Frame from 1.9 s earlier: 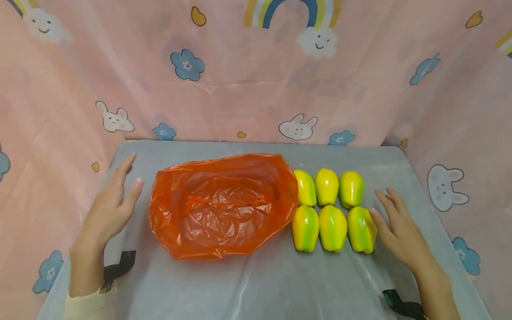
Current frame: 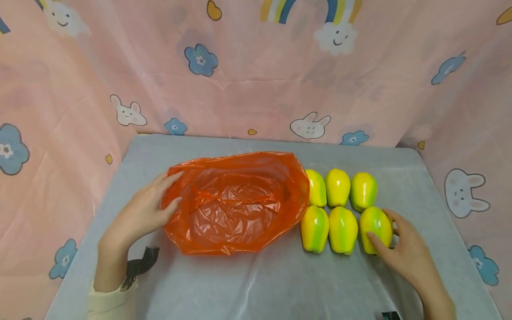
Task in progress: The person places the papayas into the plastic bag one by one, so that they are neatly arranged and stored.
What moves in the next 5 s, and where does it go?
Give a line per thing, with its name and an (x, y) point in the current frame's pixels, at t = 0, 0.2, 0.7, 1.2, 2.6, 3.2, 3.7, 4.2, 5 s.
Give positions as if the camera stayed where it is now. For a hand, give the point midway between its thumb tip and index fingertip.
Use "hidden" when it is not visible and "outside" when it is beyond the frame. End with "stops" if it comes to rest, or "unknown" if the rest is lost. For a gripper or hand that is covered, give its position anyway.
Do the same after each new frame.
yellow-green papaya: (375, 230) (377, 227) (368, 216) (344, 207) (262, 186) (238, 186) (222, 190) (217, 192) (208, 184)
right hand: (381, 221) (384, 219) (376, 207) (354, 198) (266, 177) (238, 178) (220, 187) (215, 187) (211, 174)

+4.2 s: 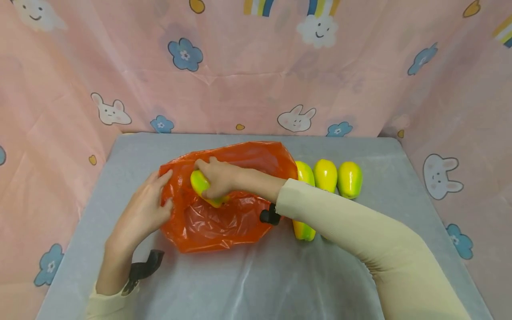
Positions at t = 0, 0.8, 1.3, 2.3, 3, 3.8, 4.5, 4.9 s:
yellow-green papaya: (207, 188) (198, 181) stops
right hand: (205, 182) (201, 171) (201, 172) (205, 176) (226, 176) (266, 193) (300, 189) (316, 191)

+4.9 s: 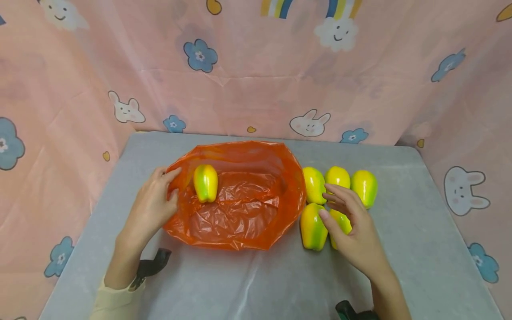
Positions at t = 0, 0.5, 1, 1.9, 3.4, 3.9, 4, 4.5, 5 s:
yellow-green papaya: (340, 227) (340, 227) (340, 227) (342, 228) (345, 229) (346, 227) (346, 226) (345, 224) (346, 215)
right hand: (328, 199) (343, 200) (350, 207) (348, 214) (349, 217) (350, 216) (351, 215) (350, 212) (352, 205)

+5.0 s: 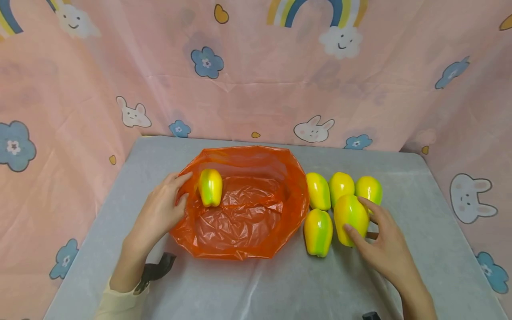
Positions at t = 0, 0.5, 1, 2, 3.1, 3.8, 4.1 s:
yellow-green papaya: (351, 220) (341, 218) (329, 211) (308, 190) (250, 191) (235, 190) (227, 186)
right hand: (356, 211) (348, 208) (337, 202) (313, 182) (253, 181) (235, 182) (228, 179)

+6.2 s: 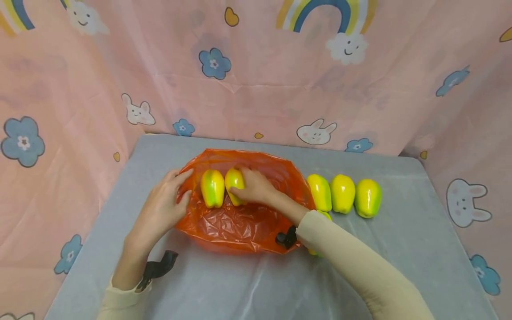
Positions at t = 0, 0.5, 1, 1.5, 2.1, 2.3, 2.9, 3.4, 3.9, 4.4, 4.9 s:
right hand: (240, 178) (243, 178) (244, 180) (244, 178) (245, 181) (247, 182) (270, 187) (298, 192) (320, 200) (326, 208) (328, 217)

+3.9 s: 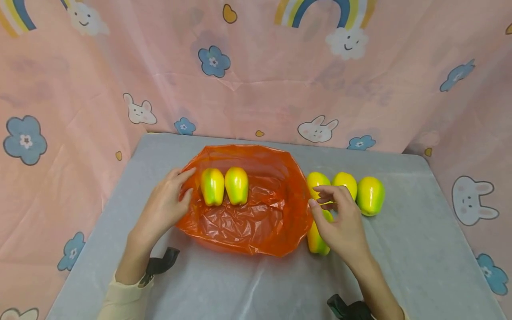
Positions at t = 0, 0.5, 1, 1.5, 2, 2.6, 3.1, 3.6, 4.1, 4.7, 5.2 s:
yellow-green papaya: (319, 233) (319, 233) (319, 233) (321, 231) (321, 231) (324, 232) (325, 231) (325, 228) (328, 222) (329, 214) (330, 206)
right hand: (319, 197) (326, 206) (329, 215) (327, 218) (325, 220) (328, 220) (332, 220) (333, 216) (335, 211) (336, 205) (339, 200)

